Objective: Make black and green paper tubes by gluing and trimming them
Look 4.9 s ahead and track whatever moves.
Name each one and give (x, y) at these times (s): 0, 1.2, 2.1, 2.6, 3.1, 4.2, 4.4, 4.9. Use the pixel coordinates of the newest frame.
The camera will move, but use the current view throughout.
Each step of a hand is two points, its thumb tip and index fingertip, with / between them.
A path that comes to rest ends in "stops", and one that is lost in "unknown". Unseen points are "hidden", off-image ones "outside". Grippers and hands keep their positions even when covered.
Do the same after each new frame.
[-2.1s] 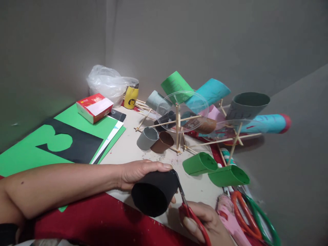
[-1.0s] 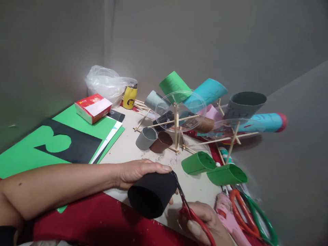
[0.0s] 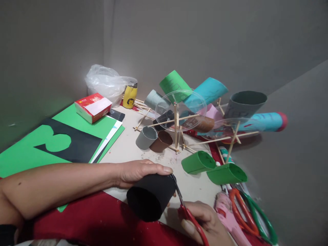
black paper tube: (151, 197) (154, 191) (154, 189) (156, 192) (154, 191) (152, 183) (152, 182) (147, 180)
left hand: (173, 169)/(172, 187) (170, 161)/(171, 177) (168, 160)/(172, 182) (169, 163)/(170, 180) (171, 164)/(170, 180) unknown
right hand: (179, 217)/(196, 231) (178, 215)/(191, 234) (183, 220)/(192, 230) (180, 214)/(194, 231) (182, 212)/(203, 230) (176, 210)/(200, 230) (173, 213)/(199, 231) (171, 212)/(198, 228)

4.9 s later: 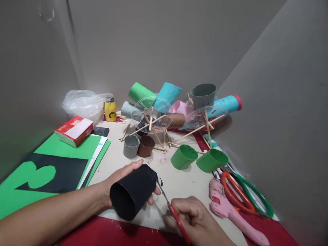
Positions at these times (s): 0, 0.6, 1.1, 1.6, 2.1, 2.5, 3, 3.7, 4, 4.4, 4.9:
black paper tube: (133, 192) (133, 194) (133, 195) (133, 196) (134, 201) (134, 205) (133, 204) (133, 193) (134, 194) (133, 194) (134, 198)
left hand: (141, 159)/(155, 189) (143, 161)/(156, 193) (145, 163)/(155, 193) (145, 164)/(155, 192) (148, 167)/(155, 198) (149, 170)/(155, 199) (151, 170)/(157, 204) (142, 160)/(154, 188) (141, 160)/(160, 196) (143, 162)/(155, 192) (144, 164)/(156, 192)
right hand: (160, 219)/(189, 228) (164, 219)/(189, 229) (165, 219)/(190, 229) (165, 222)/(186, 233) (163, 224)/(185, 233) (161, 228)/(185, 234) (163, 226)/(187, 235) (161, 216)/(189, 225) (160, 215)/(191, 224) (162, 217)/(187, 225) (162, 216)/(187, 225)

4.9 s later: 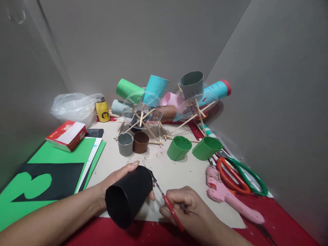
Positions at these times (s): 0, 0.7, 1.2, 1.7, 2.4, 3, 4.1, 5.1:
left hand: (137, 161)/(151, 188) (138, 161)/(151, 189) (139, 161)/(148, 187) (137, 157)/(149, 181) (137, 158)/(148, 187) (137, 159)/(152, 190) (138, 157)/(149, 182) (141, 161)/(149, 187)

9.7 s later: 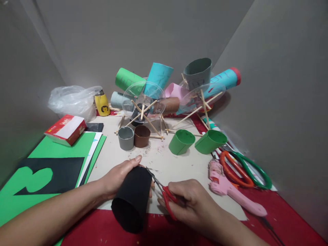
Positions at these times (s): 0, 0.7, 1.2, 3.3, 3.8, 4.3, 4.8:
black paper tube: (132, 199) (131, 194) (130, 194) (145, 156) (137, 160) (134, 158) (133, 158)
red-handled scissors: (165, 190) (164, 189) (164, 190) hidden hidden (237, 184) (192, 189)
left hand: (143, 155)/(154, 185) (140, 154)/(148, 177) (140, 155)/(149, 179) (135, 149)/(152, 158) (136, 153)/(149, 157) (134, 153)/(146, 155) (132, 150)/(144, 155)

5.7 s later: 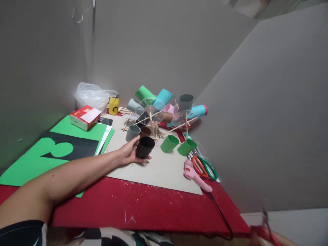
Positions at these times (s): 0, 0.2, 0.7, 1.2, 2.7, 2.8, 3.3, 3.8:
black paper tube: (145, 147) (145, 148) (146, 150) (156, 152) (152, 152) (153, 153) (148, 158) (152, 153)
red-handled scissors: (173, 167) (171, 168) (165, 173) (176, 149) (182, 153) (180, 155) (179, 155) (182, 153)
left hand: (141, 135)/(149, 144) (141, 135)/(149, 144) (142, 136)/(150, 146) (150, 142)/(154, 146) (150, 157)/(159, 144) (150, 159)/(159, 152) (146, 162)/(146, 168) (154, 149)/(148, 156)

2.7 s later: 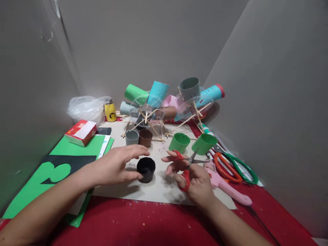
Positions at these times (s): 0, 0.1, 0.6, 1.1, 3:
black paper tube: (146, 169) (147, 170) (147, 172) (149, 168) (144, 159)
left hand: (143, 177)/(154, 157) (143, 181)/(154, 169) (144, 179)/(146, 186) (150, 163)/(144, 171) unknown
right hand: (171, 171)/(166, 155) (169, 173)/(164, 155) (168, 174)/(163, 154) (171, 170)/(167, 153) (171, 163)/(170, 153)

